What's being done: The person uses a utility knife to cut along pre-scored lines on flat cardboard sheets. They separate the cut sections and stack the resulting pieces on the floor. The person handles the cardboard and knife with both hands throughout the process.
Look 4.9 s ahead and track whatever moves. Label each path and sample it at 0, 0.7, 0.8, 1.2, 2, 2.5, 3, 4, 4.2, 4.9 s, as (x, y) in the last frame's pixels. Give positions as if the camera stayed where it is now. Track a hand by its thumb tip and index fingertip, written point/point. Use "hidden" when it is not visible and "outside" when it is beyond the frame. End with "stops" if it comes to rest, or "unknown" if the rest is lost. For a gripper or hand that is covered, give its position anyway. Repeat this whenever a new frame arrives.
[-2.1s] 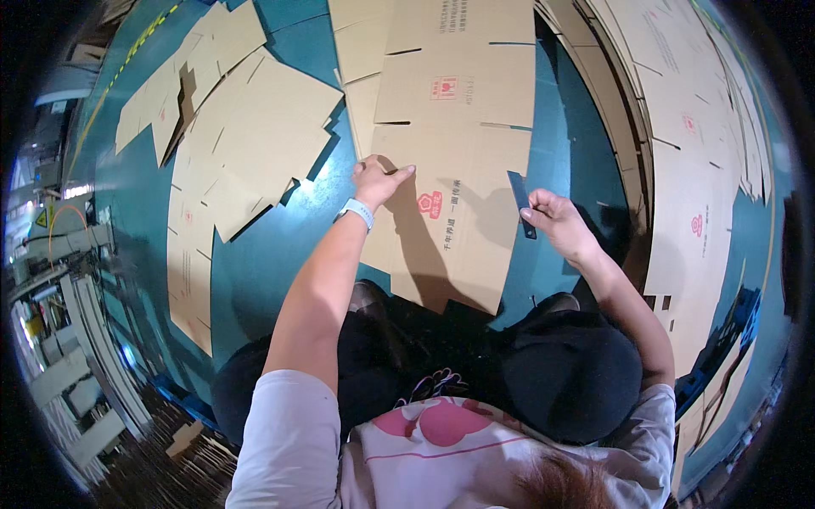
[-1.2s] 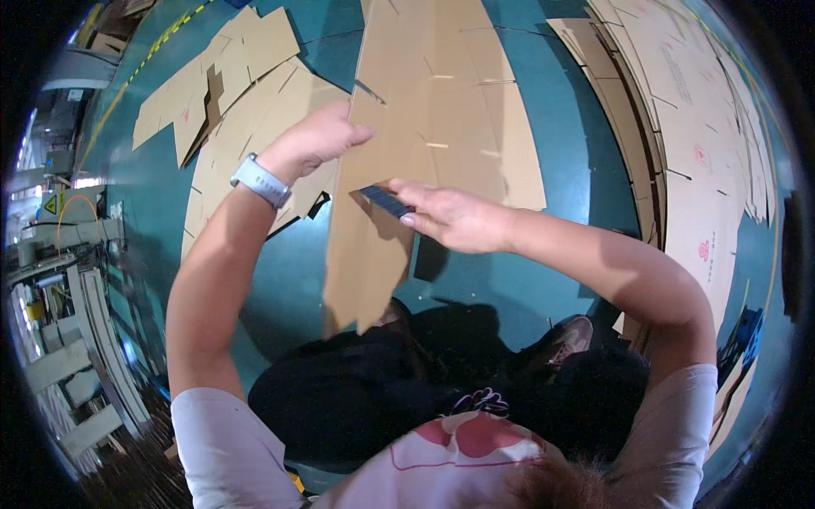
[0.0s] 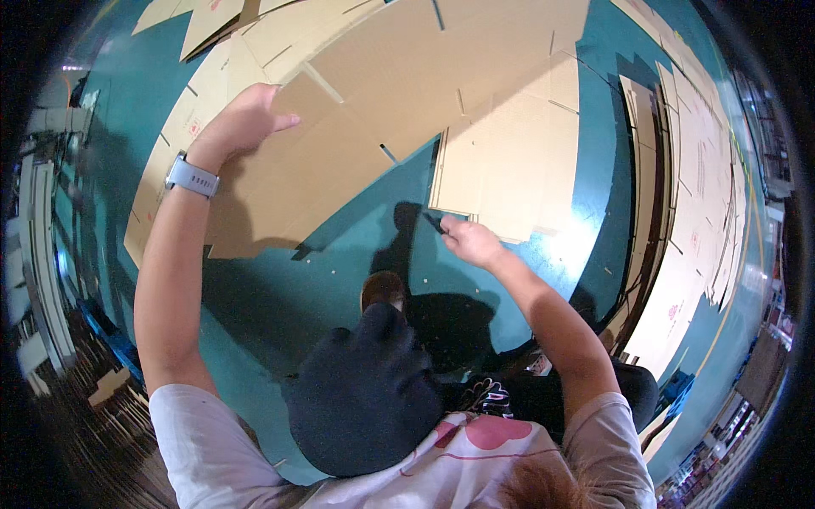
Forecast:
dark flat knife blade: (434, 224) (562, 201) (564, 200) hidden hidden hidden hidden (581, 192) (553, 190) (537, 186)
printed flat cardboard sheet: (376, 115) (384, 86) (394, 79) (477, 99) (625, 164) (680, 233) (682, 270) (697, 242) stops
printed flat cardboard sheet: (516, 153) (516, 153) (516, 153) (516, 153) (516, 153) (516, 153) (516, 153) (495, 117) (483, 117) (455, 99)
left hand: (297, 119)/(288, 106) (286, 94)/(284, 83) (309, 75)/(307, 62) (423, 71)/(426, 62) (596, 101)/(573, 94) (603, 191)/(583, 193) (494, 191)/(486, 188) (448, 153)/(430, 151) (443, 146)/(422, 148) (434, 100)/(414, 81)
right hand: (445, 238)/(448, 231) (554, 197)/(575, 198) (548, 197)/(569, 199) (536, 189)/(563, 193) (560, 180)/(557, 158) (697, 283)/(699, 264) (678, 284)/(683, 269) (561, 206)/(565, 210) (545, 205)/(552, 209) (531, 198)/(535, 202)

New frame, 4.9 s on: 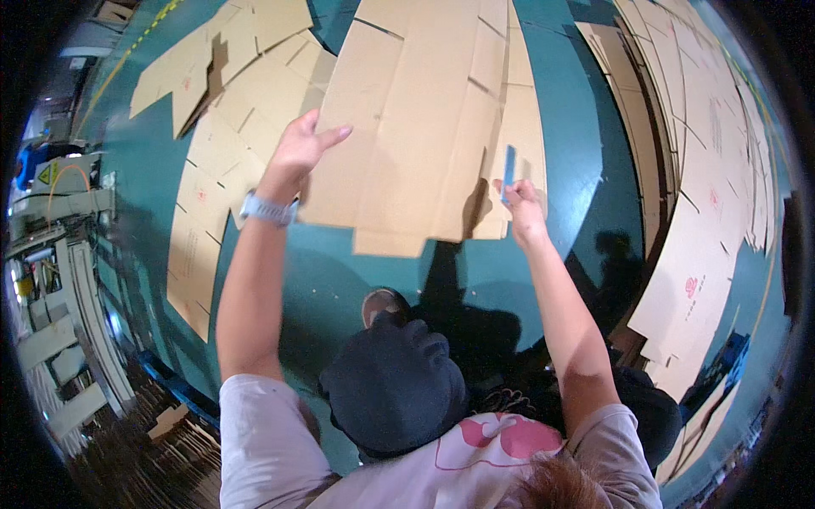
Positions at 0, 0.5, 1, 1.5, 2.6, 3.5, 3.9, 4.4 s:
dark flat knife blade: (508, 172) (391, 142) (332, 157) (294, 149) (304, 152) (300, 153) (308, 158) (306, 159)
printed flat cardboard sheet: (414, 108) (334, 126) (312, 131) (295, 136) (293, 143) (295, 140) (295, 146) (296, 147)
left hand: (351, 130)/(336, 116) (244, 196)/(236, 183) (296, 121)/(294, 102) (284, 131)/(280, 116) (297, 135)/(291, 119) (302, 134)/(300, 120) stops
right hand: (506, 186)/(510, 189) (409, 177)/(417, 168) (364, 177)/(354, 150) (332, 165)/(314, 138) (347, 176)/(330, 151) (347, 179)/(324, 157) (355, 192)/(336, 164) (352, 183)/(341, 166)

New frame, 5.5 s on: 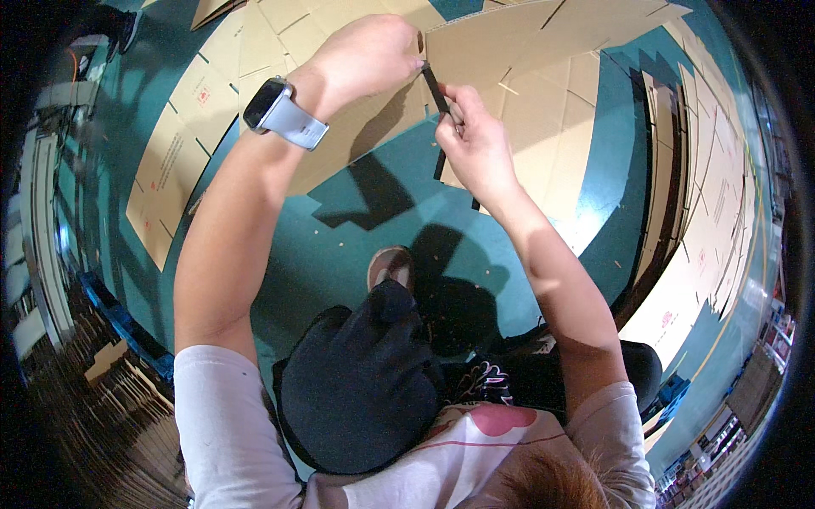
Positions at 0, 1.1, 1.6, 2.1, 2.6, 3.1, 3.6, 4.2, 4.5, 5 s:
dark flat knife blade: (436, 92) (433, 195) (433, 195) (433, 195) (431, 192) (423, 209) (485, 117) (460, 93) (454, 103) (452, 109)
printed flat cardboard sheet: (452, 61) (435, 60) (431, 60) (454, 62) (434, 82) (417, 86) (435, 88) (425, 97) (437, 102) (454, 102)
left hand: (416, 59)/(411, 45) (417, 63)/(406, 74) (418, 65)/(409, 72) (427, 82)/(429, 64) (418, 73)/(421, 67) (294, 139)/(280, 118) (425, 50)/(415, 36) (403, 30)/(399, 19) (437, 39)/(422, 36) (450, 64)/(427, 48)
right hand: (444, 122)/(444, 95) (421, 80)/(418, 86) (420, 73)/(413, 86) (422, 80)/(425, 89) (436, 196)/(439, 189) (441, 226)/(440, 212) (479, 145)/(485, 143) (468, 129)/(477, 124) (468, 144)/(470, 133) (462, 152)/(464, 136)

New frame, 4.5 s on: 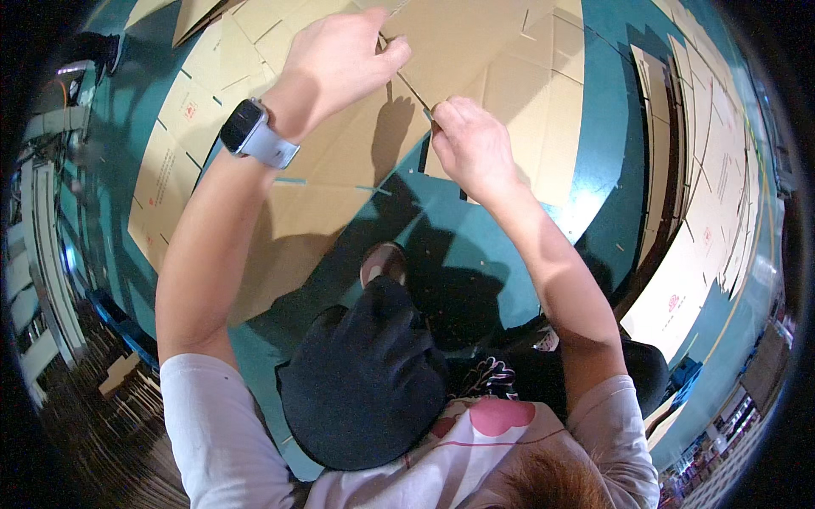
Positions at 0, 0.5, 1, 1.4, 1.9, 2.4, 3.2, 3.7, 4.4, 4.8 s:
dark flat knife blade: (415, 94) (412, 100) (416, 102) (418, 94) (497, 92) (567, 99) (558, 92) (553, 109) (511, 221) (511, 221)
printed flat cardboard sheet: (401, 95) (417, 93) (430, 84) (434, 80) (461, 90) (479, 100) (498, 102) (502, 107) (485, 95) (482, 95)
left hand: (392, 31)/(379, 31) (407, 55)/(383, 42) (417, 58)/(397, 44) (422, 63)/(402, 49) (356, 104)/(339, 101) (561, 56)/(552, 37) (575, 60)/(567, 45) (578, 66)/(570, 52) (569, 67)/(550, 55) (581, 76)/(556, 66)
right hand: (441, 134)/(441, 123) (434, 144)/(433, 126) (429, 148)/(431, 133) (433, 131)/(433, 111) (459, 192)/(456, 177) (577, 129)/(578, 111) (565, 126)/(569, 117) (559, 147)/(569, 142) (536, 94)/(537, 96) (537, 91)/(537, 94)

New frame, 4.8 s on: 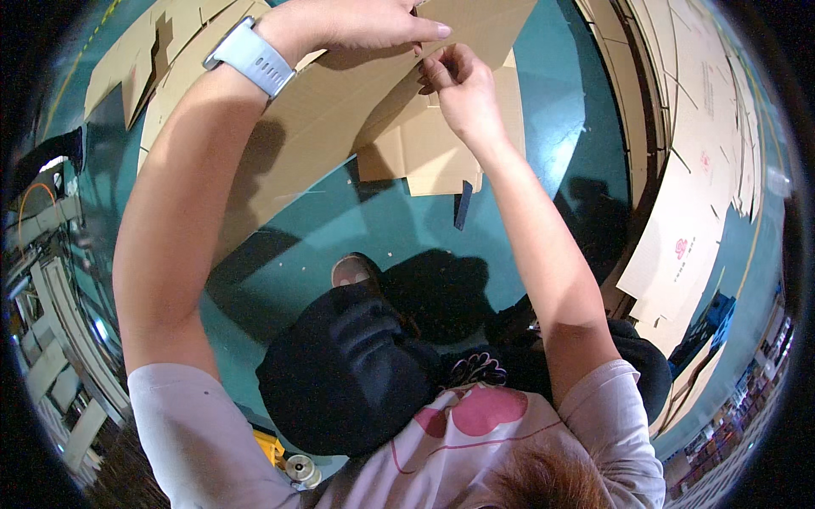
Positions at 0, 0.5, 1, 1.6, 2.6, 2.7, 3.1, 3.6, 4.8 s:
printed flat cardboard sheet: (357, 95) (354, 104) (355, 104) (370, 112) (328, 143) (279, 167) (248, 189) (230, 185) (249, 186)
left hand: (442, 27)/(420, 28) (408, 19)/(400, 12) (413, 25)/(411, 8) (458, 35)/(421, 45) (322, 61)/(316, 79) (260, 151)/(253, 171) (239, 218)/(229, 230) (229, 182)/(233, 200) (242, 196)/(242, 194)
right hand: (426, 62)/(430, 64) (416, 64)/(419, 63) (413, 61)/(420, 67) (420, 59)/(419, 73) (397, 201)/(393, 189) (373, 218)/(362, 197) (295, 233)/(294, 209) (275, 214)/(287, 181) (259, 226)/(269, 228)

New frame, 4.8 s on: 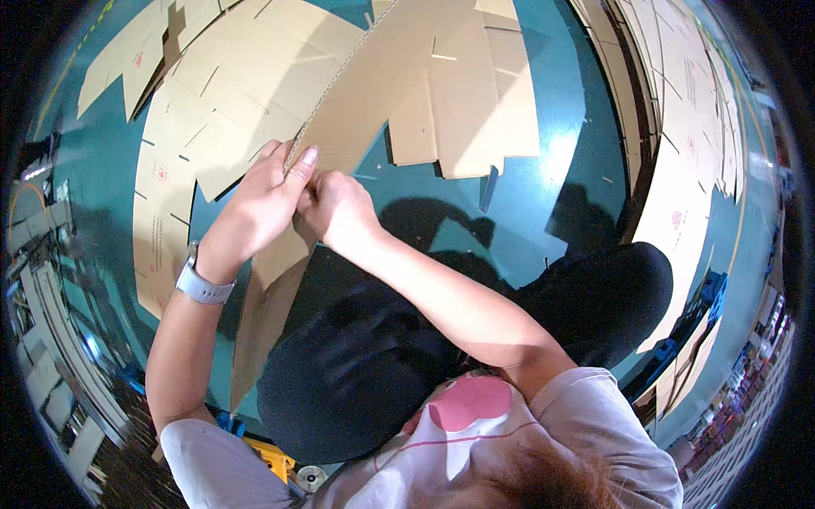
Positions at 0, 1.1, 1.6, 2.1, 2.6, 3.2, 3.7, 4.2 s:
dark flat knife blade: (489, 188) (489, 188) (489, 188) (489, 188) (489, 188) (489, 188) (475, 202) (514, 107)
printed flat cardboard sheet: (337, 134) outside (667, 153) (675, 197) (675, 85) stops
stack of flat cardboard sheets: (465, 95) (465, 95) (465, 95) (465, 95) (465, 95) (465, 95) (451, 48) (451, 48)
right hand: (304, 199)/(313, 202) (360, 29)/outside (725, 210)/(723, 200) (694, 216)/(694, 220) (540, 105)/(539, 93) (507, 125)/(507, 105) (492, 203)/(491, 201) (517, 122)/(524, 126)

